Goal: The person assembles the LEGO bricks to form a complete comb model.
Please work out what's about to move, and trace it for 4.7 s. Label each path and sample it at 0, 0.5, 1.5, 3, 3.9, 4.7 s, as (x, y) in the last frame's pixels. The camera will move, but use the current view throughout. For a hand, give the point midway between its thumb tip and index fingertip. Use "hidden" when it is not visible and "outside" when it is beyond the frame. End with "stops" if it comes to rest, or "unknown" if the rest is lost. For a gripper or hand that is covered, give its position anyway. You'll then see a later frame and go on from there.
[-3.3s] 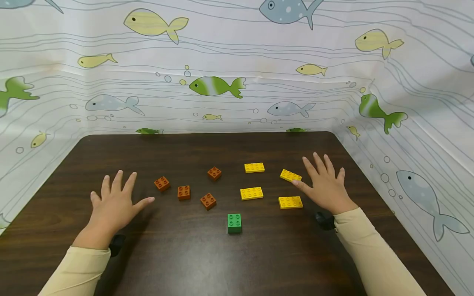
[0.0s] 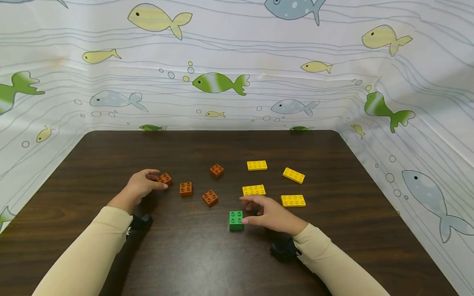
brown 2x2 brick: (165, 179) (165, 179) (165, 180) (180, 169) (208, 185) (225, 201)
left hand: (157, 180) (158, 183) (157, 183) (176, 171) (203, 189) (221, 205)
right hand: (237, 211) (236, 219) (234, 223) stops

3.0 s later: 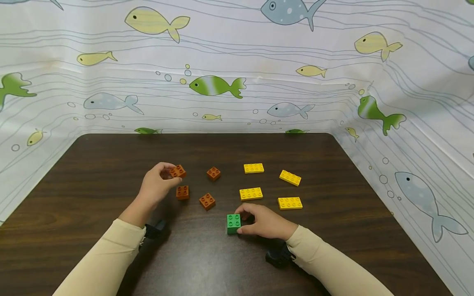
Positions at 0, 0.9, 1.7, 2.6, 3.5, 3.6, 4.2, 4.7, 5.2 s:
brown 2x2 brick: (177, 172) (206, 187) (223, 203) (232, 214) (234, 217) stops
left hand: (173, 174) (201, 191) (219, 207) (228, 218) (230, 221) stops

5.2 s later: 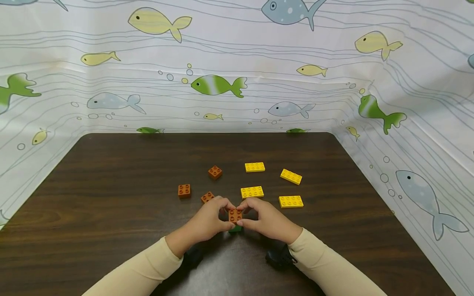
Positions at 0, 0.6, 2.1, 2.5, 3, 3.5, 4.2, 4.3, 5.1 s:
yellow 2x4 plate: (291, 201) (291, 201) (291, 201) (291, 201) (291, 201) (291, 202) (290, 201) (290, 199) (277, 196)
right hand: (233, 220) (233, 219) (281, 185) (290, 188) (291, 194) (290, 200) (290, 203) (289, 202) (275, 199)

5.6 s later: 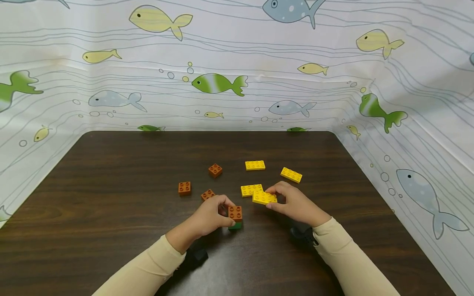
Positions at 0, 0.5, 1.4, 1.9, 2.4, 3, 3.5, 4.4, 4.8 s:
yellow 2x4 plate: (264, 198) (257, 201) (245, 209) (243, 209) stops
left hand: (231, 217) (231, 218) (230, 218) (229, 219) (230, 219) (231, 212) (230, 215) (230, 214) (226, 209)
right hand: (263, 202) (254, 206) (243, 213) (240, 214) stops

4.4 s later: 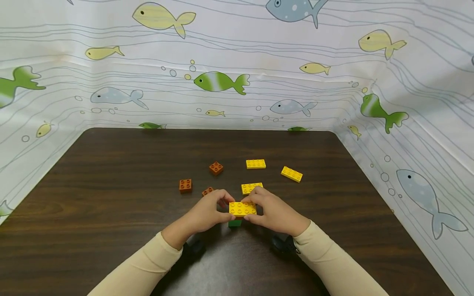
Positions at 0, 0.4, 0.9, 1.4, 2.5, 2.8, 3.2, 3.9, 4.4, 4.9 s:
brown 2x2 brick: (186, 186) (186, 186) (186, 186) (186, 186) (186, 186) (186, 186) (186, 186) (186, 186) (187, 179) (195, 178)
left hand: (231, 212) (227, 206) (201, 181) (181, 170) (181, 182) (182, 186) (181, 189) (180, 189) (182, 182) (192, 180)

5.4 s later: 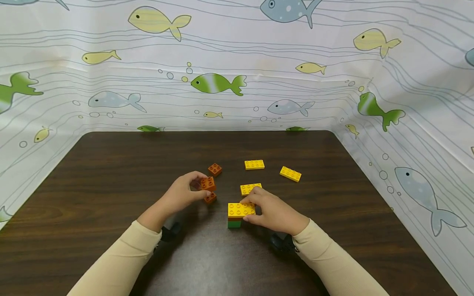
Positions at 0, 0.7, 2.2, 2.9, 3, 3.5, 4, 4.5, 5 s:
brown 2x2 brick: (207, 184) (223, 193) (234, 206) stops
left hand: (204, 188) (219, 198) (230, 211) stops

